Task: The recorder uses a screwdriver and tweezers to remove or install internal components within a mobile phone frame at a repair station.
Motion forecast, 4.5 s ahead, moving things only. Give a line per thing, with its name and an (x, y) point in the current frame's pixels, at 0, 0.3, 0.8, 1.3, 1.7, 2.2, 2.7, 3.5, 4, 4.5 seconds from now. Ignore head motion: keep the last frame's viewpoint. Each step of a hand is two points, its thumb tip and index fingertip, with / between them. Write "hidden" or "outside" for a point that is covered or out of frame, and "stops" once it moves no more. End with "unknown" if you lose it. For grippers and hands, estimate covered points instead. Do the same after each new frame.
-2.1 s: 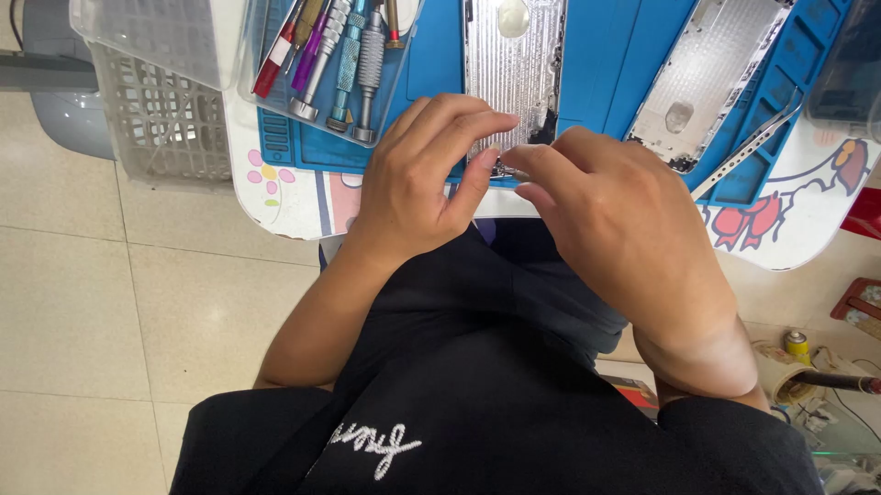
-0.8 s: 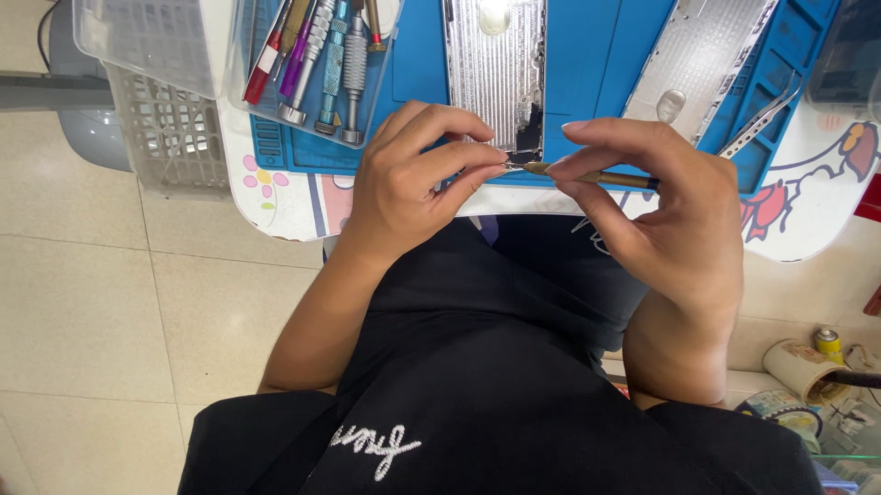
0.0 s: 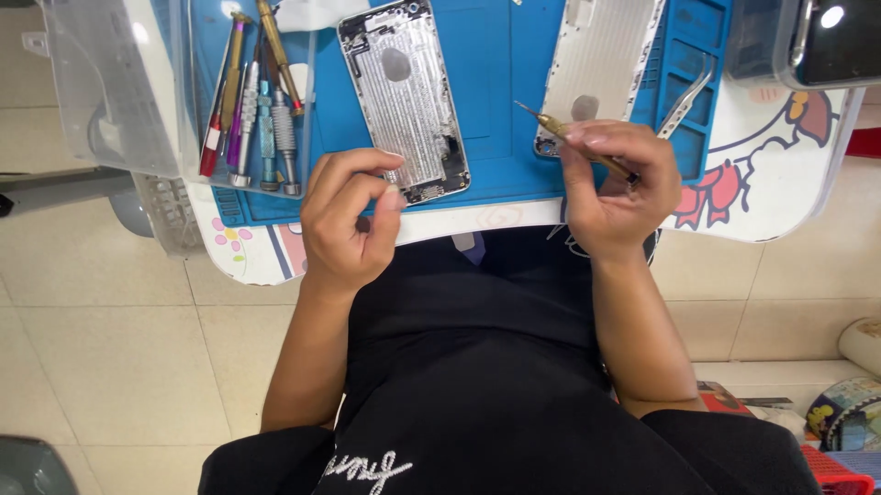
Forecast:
gold precision screwdriver: (584, 147) (586, 148) (593, 143) (595, 148) (591, 149) (606, 145) (598, 146) (605, 160) (602, 157) (601, 150)
silver phone frame with ribbed interior: (405, 103) (405, 103) (405, 103) (405, 103) (405, 103) (405, 103) (405, 103) (375, 99) (383, 99) (386, 102)
left hand: (398, 190)/(389, 198) (419, 158)/(411, 159) (521, 82)/(514, 83) (525, 17)/(524, 12) (510, 65)/(517, 28) (488, 69)/(508, 39) (375, 172)/(391, 143) (437, 209)/(418, 152) (444, 201)/(424, 147) (445, 204)/(422, 145)
right hand: (566, 142)/(601, 141) (567, 149)/(608, 139) (575, 143)/(618, 138) (573, 149)/(615, 139) (572, 148)/(614, 137) (593, 146)/(634, 140) (587, 146)/(632, 140) (628, 183)/(638, 148) (644, 173)/(635, 151) (605, 158)/(631, 138)

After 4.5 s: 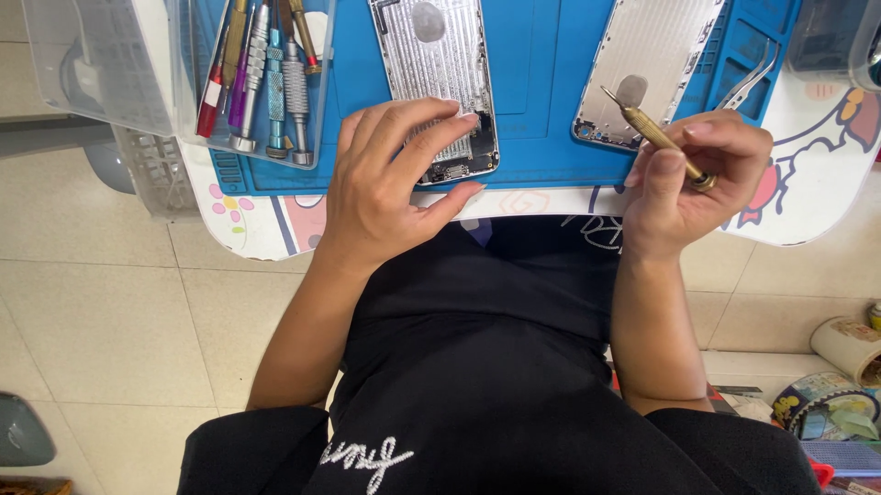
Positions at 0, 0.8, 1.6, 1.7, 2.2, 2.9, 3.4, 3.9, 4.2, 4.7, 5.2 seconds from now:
gold precision screwdriver: (663, 143) (573, 184) (517, 177) (505, 185) (492, 173) stops
left hand: (484, 189)/(469, 124) (482, 194)/(464, 116) (484, 201)/(481, 156) (483, 198)/(485, 158) (476, 186)/(473, 160) stops
right hand: (671, 153)/(698, 132) (611, 198)/(590, 168) (541, 185)/(526, 165) (527, 198)/(517, 175) (596, 57)/outside (590, 48)/outside (580, 43)/outside (593, 40)/outside (586, 43)/outside (602, 33)/outside (626, 45)/outside

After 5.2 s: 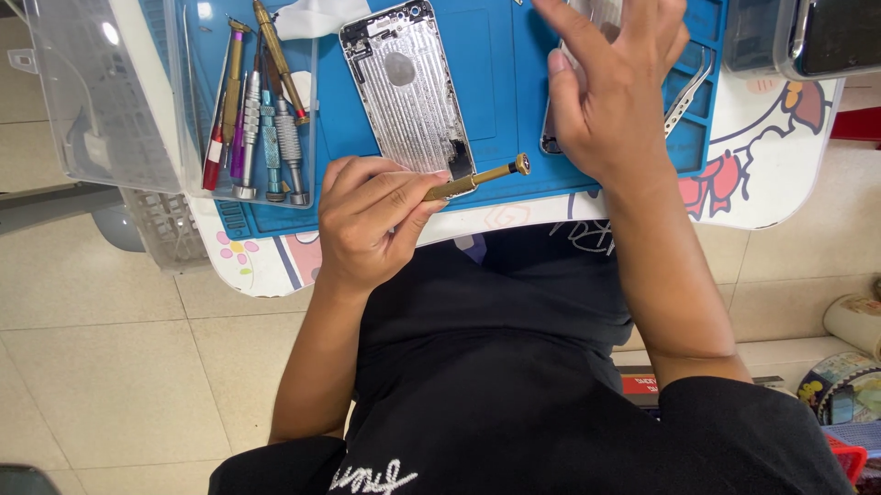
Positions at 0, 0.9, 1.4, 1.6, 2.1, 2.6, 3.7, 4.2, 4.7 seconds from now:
gold precision screwdriver: (464, 183) (465, 180) (465, 183) (467, 181) (508, 163) (489, 184) (494, 197) (460, 199) (469, 198)
left hand: (445, 201)/(440, 180) (446, 199)/(441, 175) (446, 199)/(441, 177) (445, 200)/(440, 178) (396, 200)/(409, 134) (398, 189)/(414, 132) (369, 202)/(387, 124) (371, 205)/(385, 130) (379, 200)/(386, 129)
right hand: (566, 65)/(543, 6) (548, 50)/outside (572, 39)/(563, 0) (569, 75)/(552, 29) (526, 157)/(499, 155) (492, 181)/(483, 177) (483, 205)/(475, 192) (440, 205)/(452, 190) (448, 210)/(436, 166)

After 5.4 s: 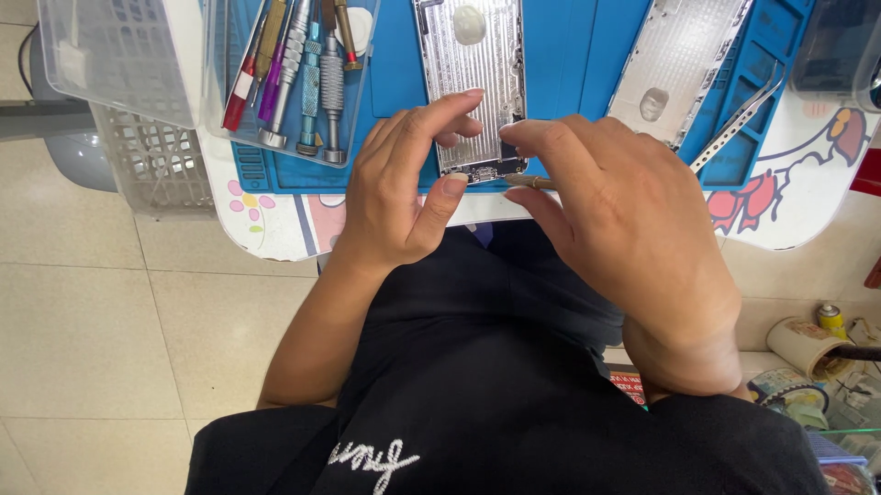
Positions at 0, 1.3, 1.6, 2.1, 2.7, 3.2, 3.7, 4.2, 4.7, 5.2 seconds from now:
gold precision screwdriver: (545, 183) (544, 172) (550, 172) (545, 182) (533, 181) (582, 188) (622, 179) (679, 162) (669, 147) (678, 142)
silver phone frame with ribbed interior: (474, 71) (473, 70) (473, 70) (473, 69) (476, 73) (487, 77) (500, 70) (511, 74) (539, 83) (539, 83)
left hand: (469, 172)/(473, 98) (470, 170)/(475, 97) (471, 168)/(476, 98) (472, 168)/(476, 98) (474, 166)/(473, 103) (468, 169)/(489, 109) (514, 188)/(513, 163) (504, 173)/(495, 174) (486, 159)/(474, 162) (557, 118)/(551, 114)
right hand: (516, 197)/(517, 135) (511, 184)/(523, 126) (520, 187)/(532, 134) (522, 192)/(522, 154) (505, 199)/(505, 143) (547, 195)/(536, 142) (587, 186)/(625, 110) (636, 151)/(713, 106) (641, 131)/(712, 129) (650, 137)/(722, 129)

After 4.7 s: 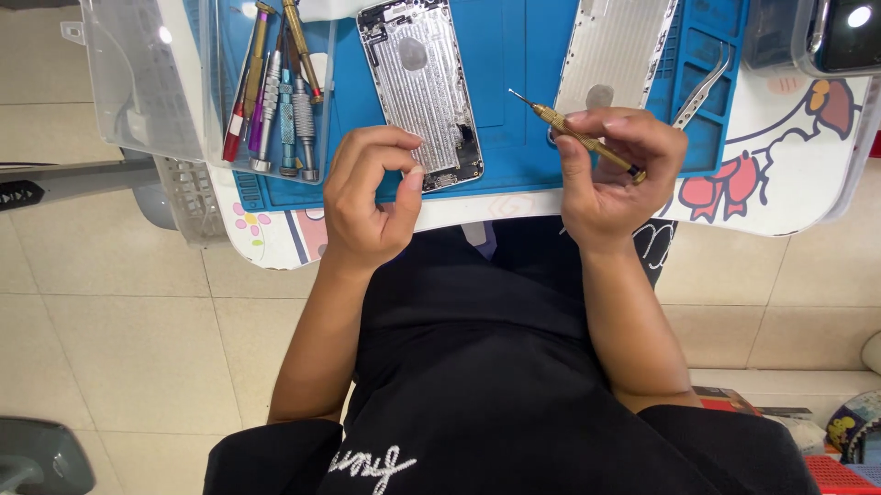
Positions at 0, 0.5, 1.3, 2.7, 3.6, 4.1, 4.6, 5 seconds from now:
gold precision screwdriver: (586, 140) (593, 135) (591, 136) (543, 117) (477, 149) (459, 158) (444, 166) (437, 185)
silver phone frame with ribbed interior: (421, 94) (421, 94) (421, 94) (375, 79) (373, 78) (374, 71) (369, 70) (360, 76)
left hand: (419, 168)/(410, 171) (470, 125)/(459, 123) (500, 6)/outside (387, 153)/(392, 121) (383, 148)/(392, 116) (388, 143)/(391, 109) stops
right hand: (562, 130)/(617, 119) (570, 134)/(626, 118) (570, 132)/(624, 115) (537, 110)/(607, 46) (483, 150)/(512, 104) (456, 159)/(468, 124) (447, 165)/(454, 146) (434, 189)/(444, 179)

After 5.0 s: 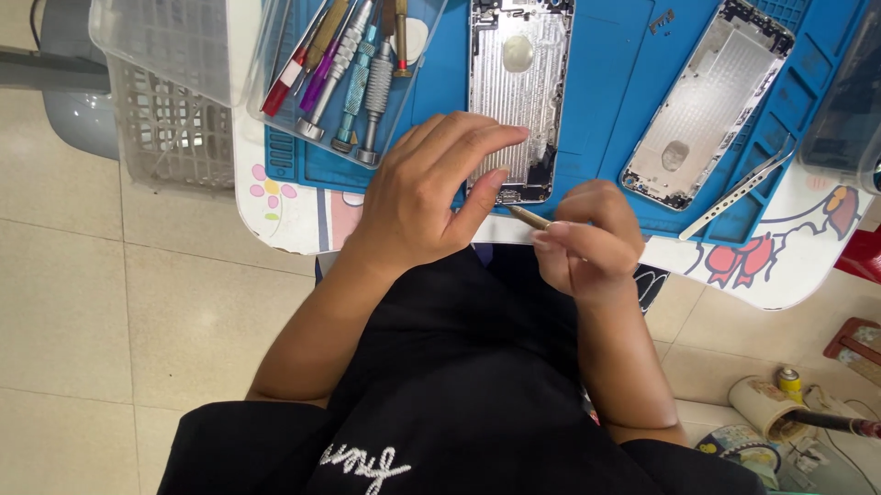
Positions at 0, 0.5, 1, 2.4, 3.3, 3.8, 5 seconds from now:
gold precision screwdriver: (542, 224) (518, 216) (541, 231) (594, 225) (574, 203) (574, 205) (526, 208)
left hand: (502, 168)/(519, 132) (508, 180)/(518, 137) (505, 179)/(517, 137) (503, 174)/(520, 142) (501, 173)/(519, 136) (506, 168)/(519, 135) (504, 181)/(507, 146)
right hand: (531, 224)/(560, 223) (513, 221)/(553, 225) (532, 232)/(529, 211) (565, 232)/(597, 165) (563, 200)/(569, 191) (564, 202)/(570, 193) (517, 215)/(517, 199)

